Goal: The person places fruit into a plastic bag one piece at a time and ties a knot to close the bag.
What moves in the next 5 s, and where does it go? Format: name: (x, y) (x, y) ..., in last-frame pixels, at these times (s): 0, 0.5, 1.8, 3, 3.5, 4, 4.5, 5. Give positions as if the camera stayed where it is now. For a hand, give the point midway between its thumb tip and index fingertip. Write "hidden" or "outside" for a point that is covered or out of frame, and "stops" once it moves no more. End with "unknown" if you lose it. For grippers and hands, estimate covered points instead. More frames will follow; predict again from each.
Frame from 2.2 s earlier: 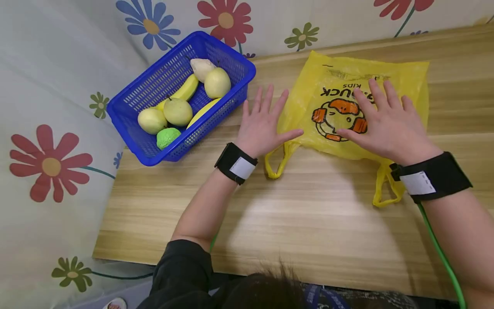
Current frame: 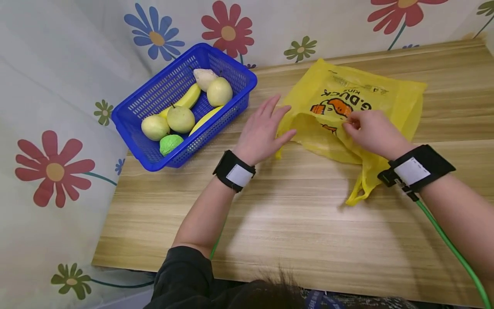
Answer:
yellow plastic bag with duck print: (351, 116) (358, 112) (359, 101) (359, 109) (364, 105) (361, 106) (364, 118) (361, 107)
left hand: (295, 120) (288, 104) (288, 135) (279, 97) (288, 113) (268, 93) (271, 64) (285, 88)
right hand: (346, 128) (360, 107) (416, 73) unknown

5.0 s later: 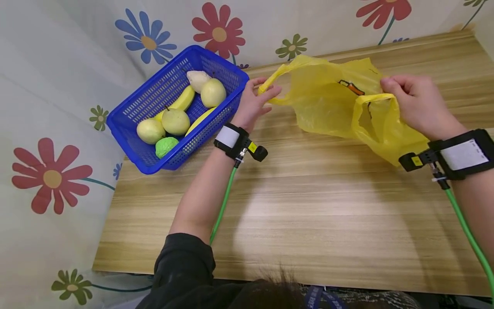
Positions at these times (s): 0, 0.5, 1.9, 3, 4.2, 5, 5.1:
yellow plastic bag with duck print: (351, 103) (351, 96) (360, 113) (349, 114) stops
pale yellow pear: (213, 93) (213, 93) (213, 93) (213, 93) (220, 92) (213, 70) (215, 59)
left hand: (276, 87) (296, 111) (293, 111) (230, 73) (227, 93) (223, 72) (225, 62)
right hand: (379, 91) (384, 82) (384, 96) (374, 87) (371, 94) stops

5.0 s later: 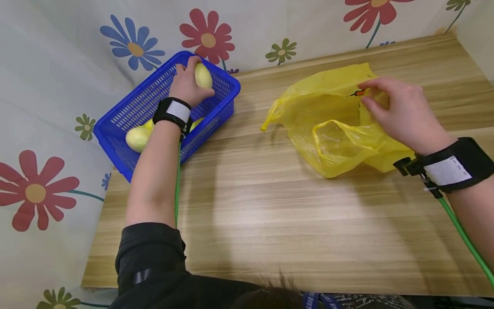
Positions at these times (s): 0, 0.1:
pale yellow pear: (202, 76) (203, 66)
left hand: (213, 77) (214, 67)

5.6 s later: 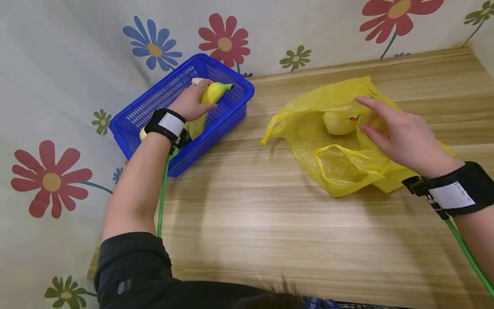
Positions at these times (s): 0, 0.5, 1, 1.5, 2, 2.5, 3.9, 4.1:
yellow banana with green stem: (205, 103) (228, 89) (278, 136) (303, 141) (332, 133) hidden (357, 143) (357, 143)
left hand: (220, 96) (251, 72) (301, 127) (314, 137) (338, 131) (367, 136) (250, 88) (217, 91)

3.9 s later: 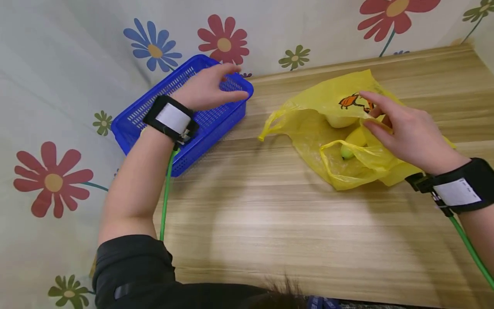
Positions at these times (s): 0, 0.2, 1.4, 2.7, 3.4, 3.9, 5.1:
pale yellow pear: (179, 128) (179, 128) (181, 130) (285, 126) (322, 123) hidden (343, 123)
left hand: (249, 87) (216, 91) (191, 132) (294, 125) (327, 127) unknown
right hand: (363, 114) (366, 114) (361, 116) (363, 111) (356, 114) (349, 115) (360, 117)

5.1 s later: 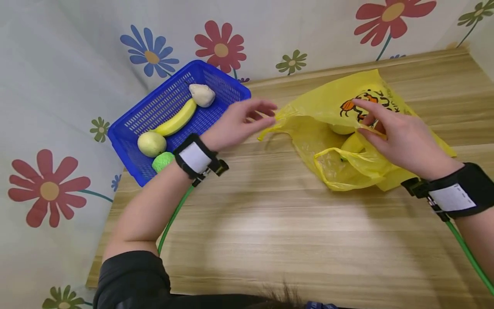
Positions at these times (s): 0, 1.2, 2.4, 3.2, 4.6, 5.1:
yellow banana: (178, 121) (184, 114) (223, 83) (327, 138) hidden (351, 129)
left hand: (279, 118) (195, 121) (232, 91) (329, 139) (362, 131) (312, 137)

